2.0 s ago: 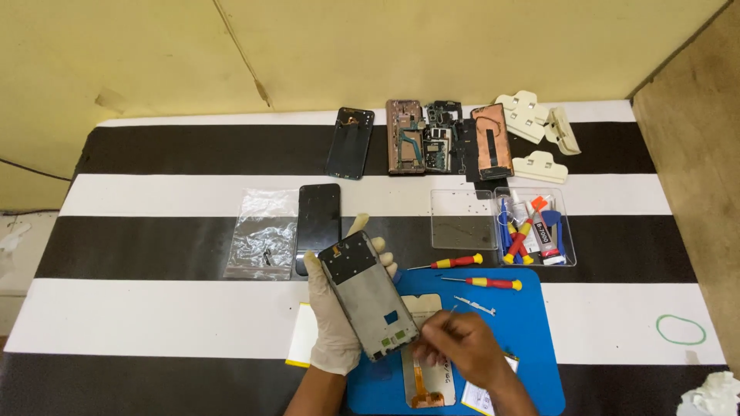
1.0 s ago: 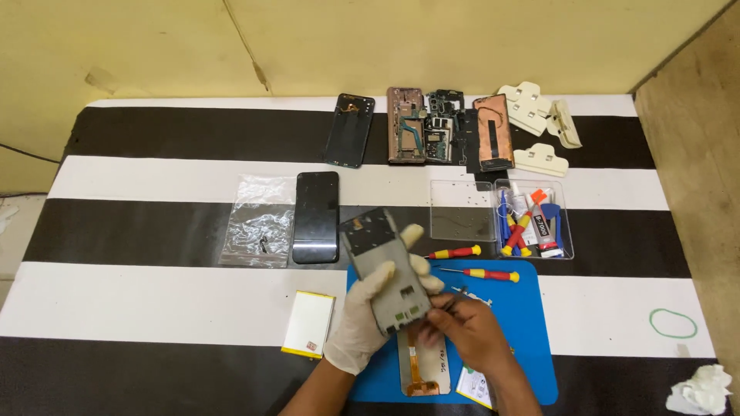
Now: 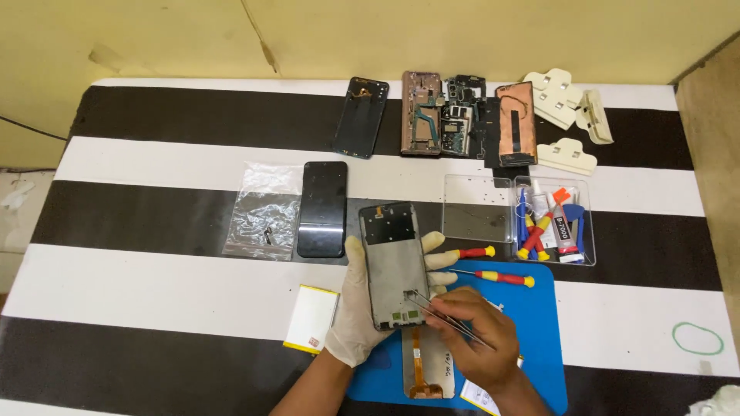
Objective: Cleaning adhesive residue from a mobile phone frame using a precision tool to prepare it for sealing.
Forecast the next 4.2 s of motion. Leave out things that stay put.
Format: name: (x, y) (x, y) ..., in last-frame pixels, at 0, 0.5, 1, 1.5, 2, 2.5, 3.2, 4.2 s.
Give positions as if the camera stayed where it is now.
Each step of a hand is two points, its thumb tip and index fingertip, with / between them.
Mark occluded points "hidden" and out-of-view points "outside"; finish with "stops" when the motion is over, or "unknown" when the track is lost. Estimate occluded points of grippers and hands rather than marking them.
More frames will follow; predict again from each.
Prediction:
gray and black phone frame: (393, 265) (387, 268) (346, 254) stops
metal tweezers: (453, 321) (485, 294) (448, 303) (412, 308) (414, 306) (408, 307) (408, 309) (416, 327)
left hand: (350, 240)/(438, 236) (348, 249)/(424, 235) (304, 248)/(367, 212) (304, 248)/(365, 211) (306, 248)/(365, 214) (300, 253)/(360, 216) (303, 248)/(361, 215) (303, 246)/(363, 214)
right hand: (427, 325)/(434, 304) (464, 295)/(461, 283) (442, 315)/(429, 290) (415, 316)/(399, 287) (412, 310)/(412, 299) (408, 315)/(408, 310) (407, 316)/(404, 312) (398, 326)/(397, 327)

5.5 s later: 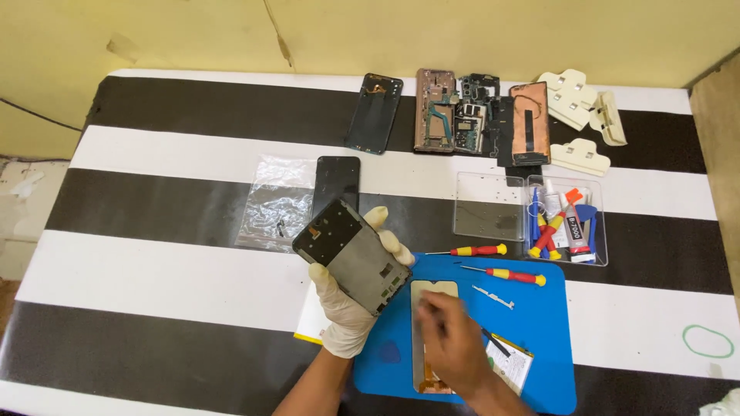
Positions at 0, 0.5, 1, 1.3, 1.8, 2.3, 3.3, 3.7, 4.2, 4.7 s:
gray and black phone frame: (351, 257) (362, 254) (377, 258) (374, 255) (381, 259) (386, 259) (379, 256) (374, 256) (375, 255) (380, 256)
metal tweezers: (435, 317) (441, 296) (497, 268) (463, 297) (454, 303) (450, 316) (446, 331) (450, 332) (452, 318) (439, 337)
left hand: (315, 269)/(382, 215) (321, 250)/(385, 209) (339, 261)/(404, 219) (335, 238)/(396, 214) (341, 251)/(407, 219) (351, 259)/(414, 224) (341, 251)/(405, 217) (337, 254)/(398, 216) (334, 244)/(400, 213) (341, 250)/(406, 217)
right hand: (418, 314)/(420, 294) (443, 293)/(437, 285) (491, 266)/(491, 249) (442, 295)/(439, 289) (430, 298)/(436, 300) (420, 314)/(423, 314) (429, 316)/(417, 288) (423, 323)/(413, 308) (427, 311)/(427, 303) (421, 319)/(415, 295)

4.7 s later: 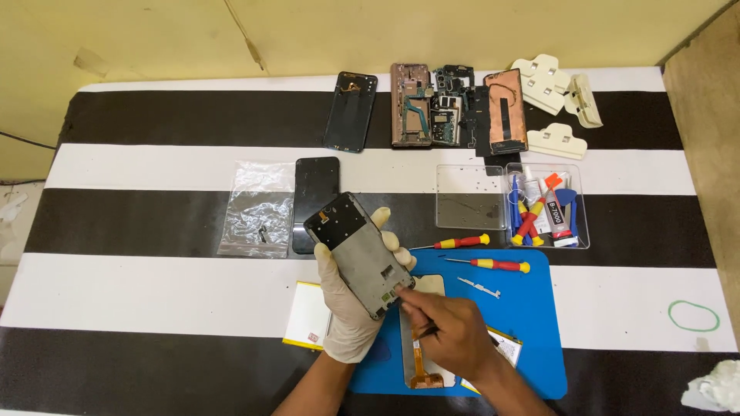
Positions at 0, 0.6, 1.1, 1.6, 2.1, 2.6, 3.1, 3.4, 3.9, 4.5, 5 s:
metal tweezers: (425, 330) (422, 331) (416, 354) (443, 329) (430, 307) (419, 312) (399, 335) (407, 316) (413, 305) (399, 339) (428, 316)
left hand: (318, 251)/(383, 213) (316, 248)/(382, 213) (318, 247)/(383, 213) (312, 250)/(379, 212) (309, 249)/(374, 211) (322, 258)/(386, 219) (325, 265)/(386, 221) (324, 263)/(384, 219) (323, 263)/(385, 219) (318, 266)/(379, 220) (308, 259)/(369, 213)
right hand: (407, 313)/(399, 290) (402, 318)/(398, 296) (393, 330)/(387, 313) (421, 307)/(420, 293) (411, 308)/(417, 289) (421, 307)/(404, 303) (393, 328)/(384, 330) (411, 309)/(396, 310) (420, 302)/(402, 296) (391, 331)/(378, 322) (406, 317)/(413, 309)

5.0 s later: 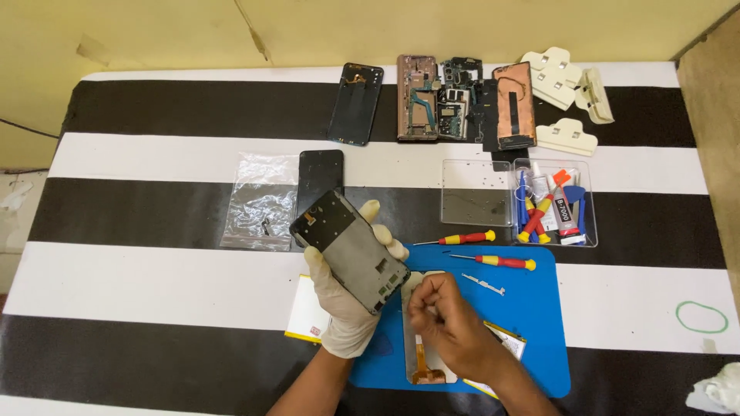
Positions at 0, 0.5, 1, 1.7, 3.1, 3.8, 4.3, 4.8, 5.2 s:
gray and black phone frame: (350, 252) (324, 243) (344, 247) (377, 253) (380, 253) (386, 255) (392, 258) (379, 256) (381, 257)
metal tweezers: (431, 312) (470, 285) (457, 296) (413, 320) (414, 317) (418, 321) (425, 322) (425, 319) (413, 321)
left hand: (310, 253)/(373, 207) (285, 246)/(348, 199) (302, 245)/(368, 202) (340, 244)/(420, 220) (346, 243)/(420, 221) (355, 244)/(426, 223) (361, 250)/(428, 223) (341, 253)/(419, 220) (347, 259)/(421, 223)
right hand: (409, 312)/(415, 305) (449, 279)/(447, 282) (435, 296)/(427, 288) (398, 326)/(410, 321) (399, 324)/(408, 322) (400, 325)/(407, 325) (404, 327)/(413, 330) (412, 329)/(416, 321) (401, 329)/(408, 324)

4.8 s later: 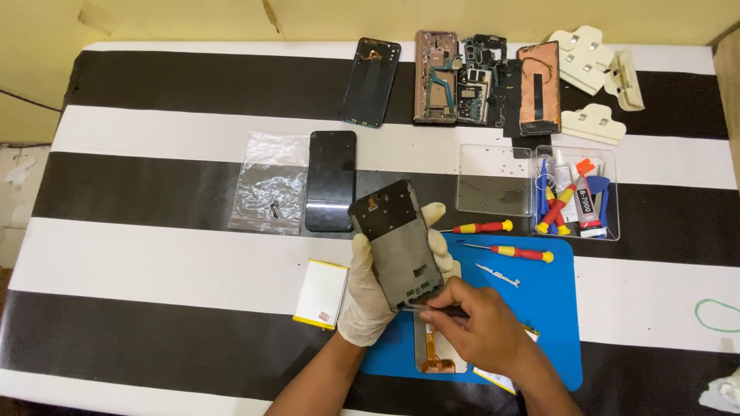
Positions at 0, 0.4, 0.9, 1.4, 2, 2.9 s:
gray and black phone frame: (397, 244) (399, 245) (405, 247) (405, 247) (397, 243) (350, 260)
metal tweezers: (438, 310) (426, 311) (434, 310) (430, 310) (429, 308) (409, 305)
left hand: (358, 240)/(439, 209) (364, 247)/(441, 211) (373, 245)/(447, 213) (374, 244)/(447, 213) (362, 242)/(434, 205) (329, 298)/(371, 206)
right hand: (424, 319)/(429, 312) (413, 319)/(421, 314) (418, 317)/(428, 313) (415, 317)/(424, 315) (413, 315)/(417, 309) (402, 313)/(399, 295)

